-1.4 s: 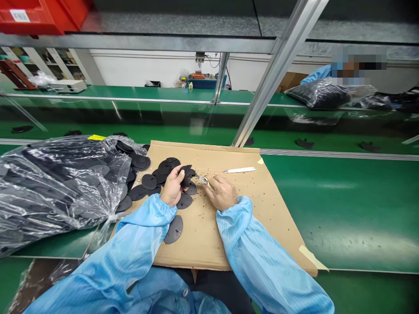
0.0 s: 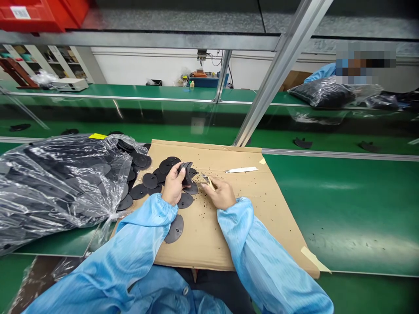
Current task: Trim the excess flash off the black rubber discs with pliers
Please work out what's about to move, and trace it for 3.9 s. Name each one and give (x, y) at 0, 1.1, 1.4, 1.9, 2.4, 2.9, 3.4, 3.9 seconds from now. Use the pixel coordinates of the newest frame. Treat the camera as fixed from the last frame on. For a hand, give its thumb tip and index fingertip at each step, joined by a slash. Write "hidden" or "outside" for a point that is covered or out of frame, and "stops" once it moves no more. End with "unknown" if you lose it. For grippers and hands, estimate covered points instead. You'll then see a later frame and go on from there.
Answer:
cream-handled cutting pliers: (206, 181) (203, 184) (197, 186) (196, 187) (197, 188) (200, 187) (222, 179) (222, 179)
black oval rubber disc: (192, 188) (192, 188) hidden hidden hidden hidden (189, 187) (203, 180)
left hand: (186, 167)/(183, 163) (186, 167)/(187, 168) (190, 169)/(190, 171) (190, 169)/(191, 172) (191, 169)/(191, 173) (189, 168)/(189, 171) (182, 165)/(182, 163) (190, 170)/(187, 168)
right hand: (203, 184)/(202, 179) (198, 189)/(199, 176) (194, 191)/(195, 180) (193, 192)/(194, 182) (194, 191)/(195, 182) (198, 188)/(198, 181) (193, 182)/(191, 179) (204, 179)/(206, 182)

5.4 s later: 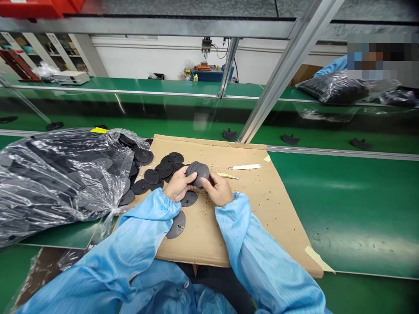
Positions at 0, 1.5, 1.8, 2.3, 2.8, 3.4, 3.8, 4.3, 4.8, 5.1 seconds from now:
cream-handled cutting pliers: (224, 175) (224, 175) (224, 175) (224, 175) (224, 175) (216, 176) (214, 167) (207, 174) (201, 178) (200, 178)
curved black rubber piece: (194, 171) (195, 177) (195, 176) (169, 122) (159, 127) stops
black oval rubber disc: (202, 175) (197, 180) (197, 179) (169, 122) (159, 127) stops
curved black rubber piece: (229, 134) (229, 134) (229, 134) (229, 134) (233, 132) (225, 147) (191, 172) (183, 172) stops
left hand: (199, 173)/(197, 169) (199, 172)/(200, 178) (200, 173)/(199, 176) (178, 131)/(175, 121) (225, 136)/(215, 126) (208, 146)/(201, 142) (192, 172)/(188, 167) (187, 170)/(183, 170) stops
right hand: (202, 178)/(201, 179) (203, 181)/(198, 175) (204, 180)/(200, 174) (218, 168)/(214, 166) (211, 172)/(208, 175) (210, 178)/(214, 172) (214, 172)/(211, 161) (205, 177)/(202, 168) (199, 181)/(197, 171) (199, 180)/(196, 172)

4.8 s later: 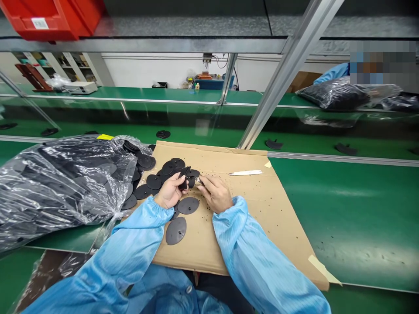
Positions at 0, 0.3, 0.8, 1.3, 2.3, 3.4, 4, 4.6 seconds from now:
cream-handled cutting pliers: (202, 183) (201, 184) (209, 178) (210, 179) (191, 189) (220, 182) stops
black oval rubber disc: (188, 206) (188, 206) (188, 206) (188, 206) (188, 206) (186, 207) (198, 190) (197, 184)
left hand: (188, 177)/(185, 175) (187, 176)/(184, 176) (185, 173)/(182, 169) (184, 172)/(182, 168) (186, 174)/(186, 173) (181, 170)/(180, 170) (188, 176)/(184, 172) (196, 182)/(193, 173)
right hand: (200, 186)/(197, 177) (199, 186)/(196, 178) (207, 180)/(204, 172) (205, 180)/(205, 174) (189, 194)/(188, 184) (190, 200)/(189, 196) (199, 188)/(201, 192) (199, 183)/(202, 182)

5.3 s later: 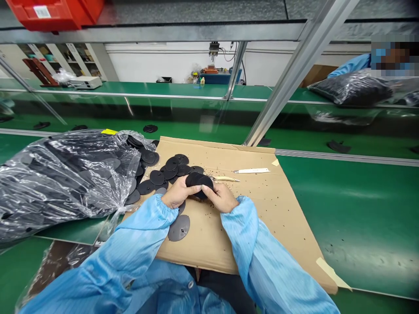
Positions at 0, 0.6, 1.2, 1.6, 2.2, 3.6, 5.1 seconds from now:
cream-handled cutting pliers: (224, 179) (224, 179) (224, 179) (224, 179) (224, 179) (224, 179) (206, 183)
curved black rubber piece: (196, 181) (196, 181) (195, 181) (196, 181) (188, 173) (169, 132) (169, 132)
black oval rubber disc: (204, 185) (204, 185) (197, 182) (197, 182) (190, 174) (169, 132) (169, 132)
curved black rubber piece: (264, 141) (264, 141) (264, 141) (264, 141) hidden (243, 128) (183, 181)
left hand: (202, 187)/(204, 179) (203, 186)/(202, 180) (199, 177)/(200, 180) (198, 178)/(201, 181) (195, 171)/(193, 167) (244, 132)/(240, 131) (189, 175)/(187, 176)
right hand: (202, 186)/(206, 196) (202, 186)/(206, 194) (203, 186)/(198, 181) (203, 185)/(198, 180) (213, 178)/(210, 177) unknown

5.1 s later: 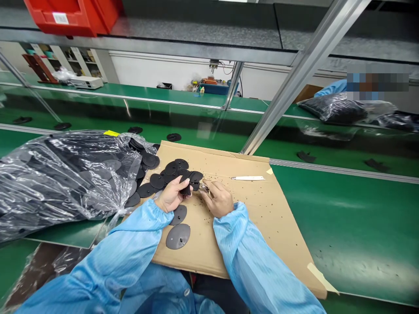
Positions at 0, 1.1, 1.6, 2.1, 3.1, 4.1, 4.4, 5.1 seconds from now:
cream-handled cutting pliers: (206, 188) (206, 190) (210, 186) (199, 192) (197, 197) (213, 194) stops
curved black rubber piece: (185, 185) (185, 184) (190, 180) (184, 187) (185, 189) (182, 174) (189, 178) (189, 185)
black oval rubber disc: (179, 215) (179, 215) (179, 215) (179, 215) (179, 215) (184, 205) (200, 190) (198, 189)
left hand: (190, 180)/(188, 180) (190, 180)/(187, 180) (191, 180)/(187, 172) (190, 179)/(192, 176) (192, 179)/(193, 178) (187, 177)/(183, 173) (195, 182)/(192, 176) (198, 187)/(198, 181)
right hand: (201, 190)/(202, 181) (205, 190)/(201, 183) (207, 186)/(205, 180) (197, 195)/(195, 186) (196, 199)/(192, 192) (187, 204)/(185, 207) (205, 188)/(203, 191) (201, 188)/(201, 189)

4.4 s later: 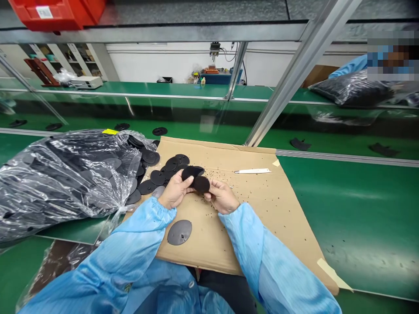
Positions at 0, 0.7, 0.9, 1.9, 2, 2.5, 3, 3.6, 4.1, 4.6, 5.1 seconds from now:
curved black rubber piece: (191, 174) (192, 180) (193, 181) (192, 178) (193, 181) (196, 183) (189, 170) (201, 132) stops
black oval rubber disc: (201, 185) (200, 184) (201, 187) (195, 180) (195, 183) (197, 184) (191, 171) (201, 132) stops
left hand: (194, 178)/(192, 171) (198, 183)/(198, 176) (199, 184)/(200, 180) (194, 178)/(195, 173) (194, 178)/(196, 176) (196, 182)/(199, 182) (195, 165)/(192, 160) (209, 161)/(204, 152) (203, 185)/(205, 182) (204, 186)/(206, 184) (208, 185)/(207, 186)
right hand: (204, 183)/(204, 187) (202, 183)/(202, 185) (200, 185)/(205, 196) (197, 192)/(197, 183) (200, 190)/(196, 182) (201, 189)/(194, 185) (218, 174)/(213, 173) (213, 175)/(208, 176) (217, 173)/(214, 175) (210, 178)/(208, 180) (208, 182)/(205, 184)

